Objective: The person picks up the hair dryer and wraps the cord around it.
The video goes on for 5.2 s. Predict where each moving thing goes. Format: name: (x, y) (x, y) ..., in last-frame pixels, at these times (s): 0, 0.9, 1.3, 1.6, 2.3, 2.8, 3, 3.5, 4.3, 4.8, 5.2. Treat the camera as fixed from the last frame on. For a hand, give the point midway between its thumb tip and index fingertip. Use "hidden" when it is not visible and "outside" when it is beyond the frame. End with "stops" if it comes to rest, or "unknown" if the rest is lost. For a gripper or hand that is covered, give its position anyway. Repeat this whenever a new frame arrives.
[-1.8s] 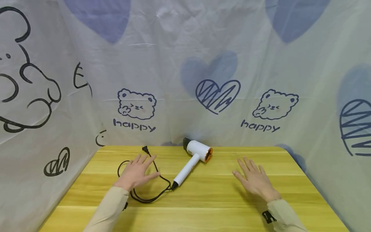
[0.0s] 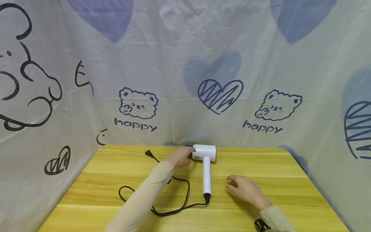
white hair dryer with black cord: (206, 162) (206, 166) (204, 168) (199, 162) (186, 141) (170, 138) (165, 138) (151, 132) (168, 133) (163, 133) (172, 141)
left hand: (192, 155) (196, 154) (194, 158) (187, 154) (173, 141) (162, 141) (156, 141) (144, 137) (159, 138) (154, 138) (161, 141)
right hand: (222, 179) (220, 180) (222, 180) (220, 178) (217, 167) (230, 159) (240, 158) (263, 165) (223, 152) (224, 152) (220, 158)

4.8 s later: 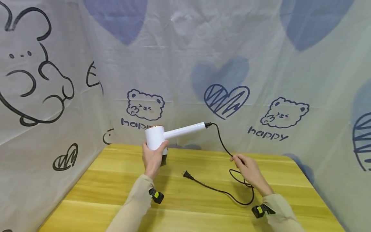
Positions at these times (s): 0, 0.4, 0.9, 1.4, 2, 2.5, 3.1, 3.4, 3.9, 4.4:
white hair dryer with black cord: (168, 135) (176, 143) (181, 147) (184, 146) (185, 152) (187, 152) (182, 148) (180, 148) (182, 154) (187, 156)
left hand: (159, 139) (166, 143) (171, 145) (173, 145) (176, 150) (177, 148) (173, 147) (173, 149) (174, 151) (177, 151)
right hand: (228, 156) (224, 162) (224, 144) (210, 153) (224, 156) (216, 149) (210, 150) (210, 153) (220, 158) (217, 153)

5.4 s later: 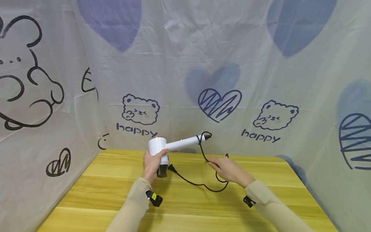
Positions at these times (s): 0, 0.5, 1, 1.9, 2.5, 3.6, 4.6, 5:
white hair dryer with black cord: (170, 147) (173, 148) (179, 154) (179, 158) (177, 152) (163, 146) (171, 146) (173, 148)
left hand: (162, 147) (166, 149) (171, 153) (170, 152) (167, 148) (157, 146) (166, 148) (168, 149)
right hand: (205, 160) (207, 165) (214, 161) (215, 143) (209, 145) (206, 162) (213, 164) (212, 166)

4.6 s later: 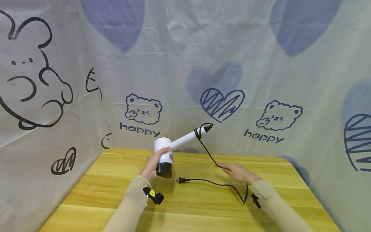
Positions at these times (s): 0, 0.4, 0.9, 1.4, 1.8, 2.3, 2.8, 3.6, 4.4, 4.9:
white hair dryer with black cord: (173, 146) (175, 148) (177, 151) (180, 153) (182, 159) (182, 165) (186, 164) (180, 157) (174, 149) (174, 148)
left hand: (168, 148) (170, 149) (172, 152) (174, 154) (175, 157) (176, 161) (178, 158) (170, 153) (165, 148) (165, 148)
right hand: (216, 164) (215, 166) (220, 159) (225, 156) (226, 145) (226, 138) (224, 131) (212, 139) (205, 157) (202, 171)

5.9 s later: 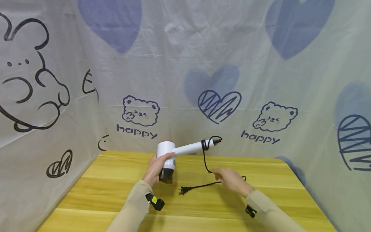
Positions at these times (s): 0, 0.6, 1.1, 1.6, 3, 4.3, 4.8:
white hair dryer with black cord: (177, 151) (182, 157) (183, 160) (183, 162) (174, 154) (178, 158) (179, 160)
left hand: (170, 151) (175, 154) (175, 156) (174, 157) (164, 151) (171, 159) (173, 160)
right hand: (210, 170) (222, 156) (217, 146) (216, 141) (205, 153) (207, 165) (215, 165)

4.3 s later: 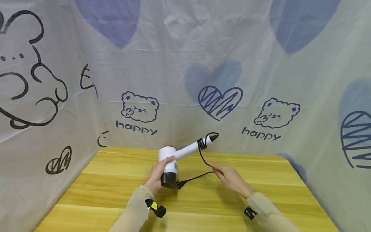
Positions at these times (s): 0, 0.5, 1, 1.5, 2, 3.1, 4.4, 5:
white hair dryer with black cord: (178, 155) (180, 157) (172, 157) (169, 156) (177, 160) (180, 165) (176, 154) (174, 151)
left hand: (171, 156) (173, 157) (167, 158) (164, 156) (172, 156) (171, 158) (166, 151) (165, 149)
right hand: (207, 162) (216, 162) (222, 161) (226, 162) (225, 154) (215, 140) (207, 161) (207, 170)

